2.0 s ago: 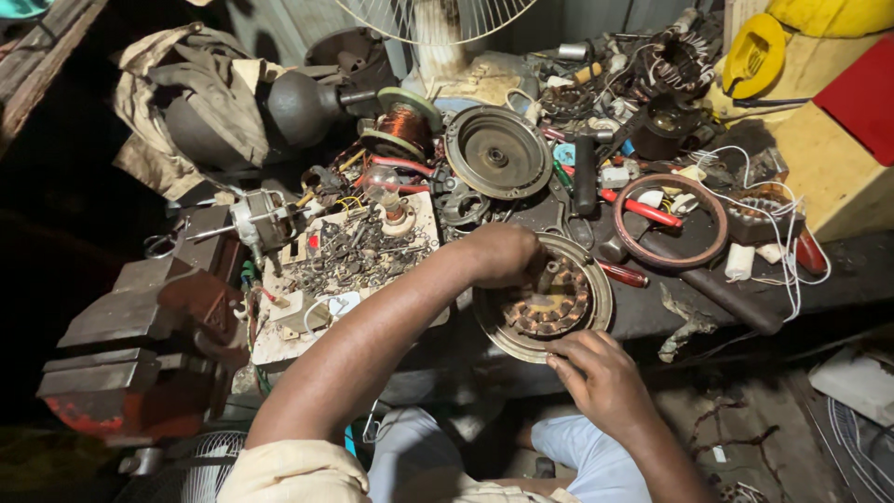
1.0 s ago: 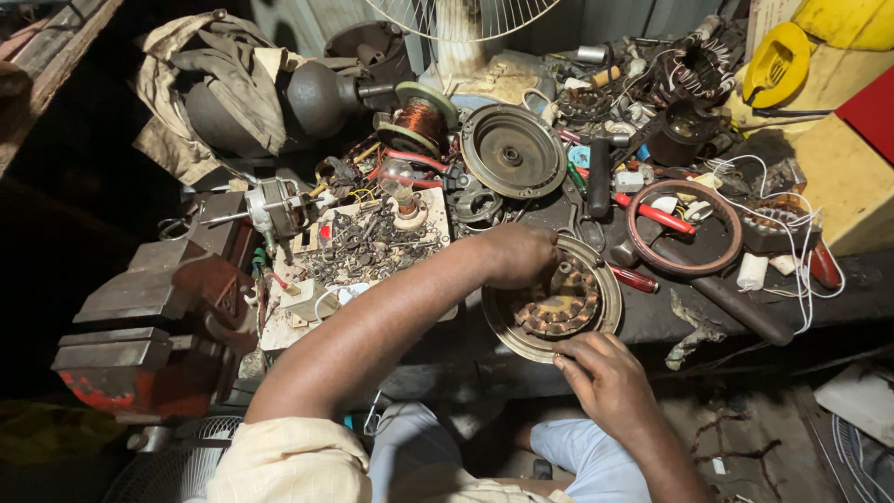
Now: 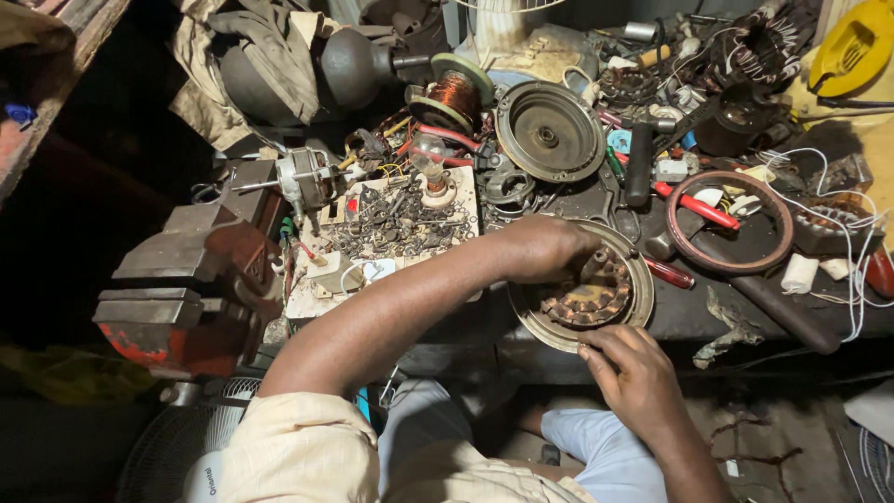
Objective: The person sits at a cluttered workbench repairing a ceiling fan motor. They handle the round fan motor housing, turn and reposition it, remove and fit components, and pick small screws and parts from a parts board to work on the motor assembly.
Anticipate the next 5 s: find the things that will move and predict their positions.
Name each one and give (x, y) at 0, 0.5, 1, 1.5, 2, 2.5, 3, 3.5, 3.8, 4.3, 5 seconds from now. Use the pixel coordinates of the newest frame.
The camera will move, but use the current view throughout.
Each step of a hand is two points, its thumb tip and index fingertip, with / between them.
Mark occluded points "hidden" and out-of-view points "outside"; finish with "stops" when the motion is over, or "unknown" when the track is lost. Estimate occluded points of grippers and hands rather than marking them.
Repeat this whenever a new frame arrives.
left hand: (566, 278)/(588, 257) (572, 285)/(597, 247) (541, 235)/(563, 205) (399, 205)/(410, 191) (540, 363)/(544, 294) (527, 337)/(525, 294) (522, 338)/(525, 307) (507, 335)/(522, 309) (513, 363)/(528, 347) (513, 354)/(527, 343) (529, 356)/(537, 343)
right hand: (584, 353)/(586, 339) (585, 353)/(588, 339) (584, 351)/(587, 337) (585, 352)/(588, 339) (587, 351)/(589, 339) (553, 341)/(560, 326) (560, 347)/(567, 333) (581, 366)/(587, 352) (600, 395)/(599, 377) (614, 402)/(604, 380) (628, 393)/(619, 369)

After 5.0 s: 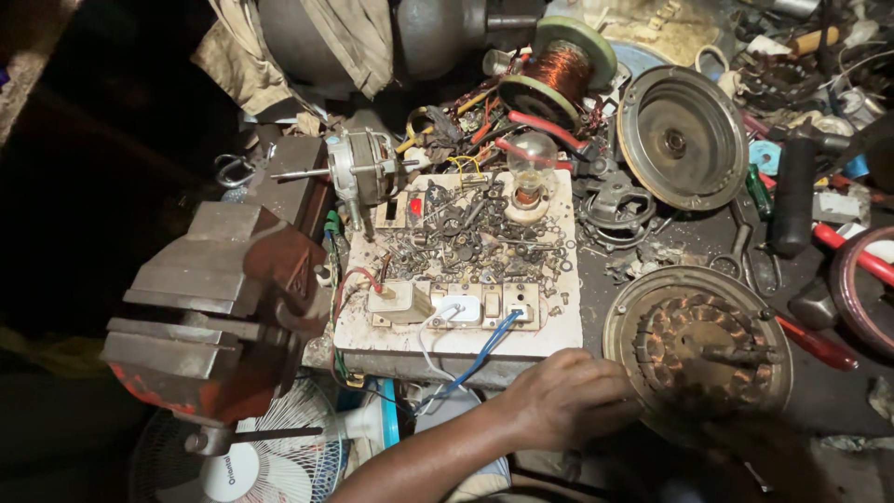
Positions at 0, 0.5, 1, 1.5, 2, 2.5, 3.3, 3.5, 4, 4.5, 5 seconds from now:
left hand: (622, 420)/(637, 408) (621, 423)/(636, 411) (620, 425)/(640, 406) (646, 410)/(657, 385) (609, 470)/(635, 412) (630, 428)/(632, 410) (622, 449)/(631, 414) (599, 432)/(607, 413) (611, 425)/(625, 405) (616, 430)/(635, 413) (621, 426)/(635, 410)
right hand: (712, 452)/(706, 426) (718, 443)/(731, 434) (726, 418)/(714, 388) (508, 251)/(506, 236) (515, 254)/(506, 237) (615, 317)/(596, 286) (463, 234)/(457, 212) (465, 236)/(458, 221) (565, 270)/(539, 245) (517, 255)/(494, 225) (534, 261)/(523, 232)

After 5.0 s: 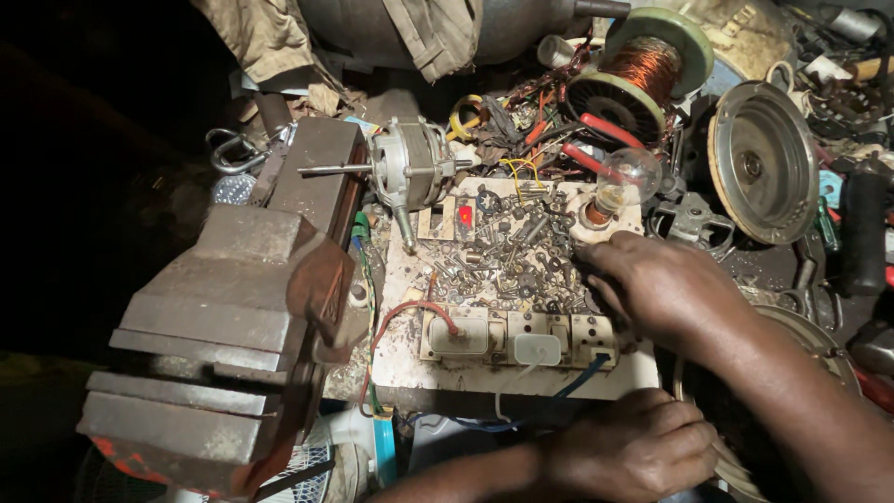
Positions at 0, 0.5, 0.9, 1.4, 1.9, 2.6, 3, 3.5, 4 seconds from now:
left hand: (687, 476)/(703, 459) (684, 481)/(704, 454) (684, 481)/(703, 455) (687, 477)/(704, 459) (681, 479)/(703, 455) (686, 482)/(699, 458) (681, 476)/(696, 457) (684, 477)/(695, 460) (675, 486)/(678, 463)
right hand: (595, 287)/(579, 252) (568, 269)/(543, 229) (567, 276)/(566, 261) (642, 291)/(642, 262) (634, 306)/(627, 270) (648, 308)/(640, 275) (654, 340)/(632, 326) (637, 326)/(606, 301) (617, 326)/(587, 300)

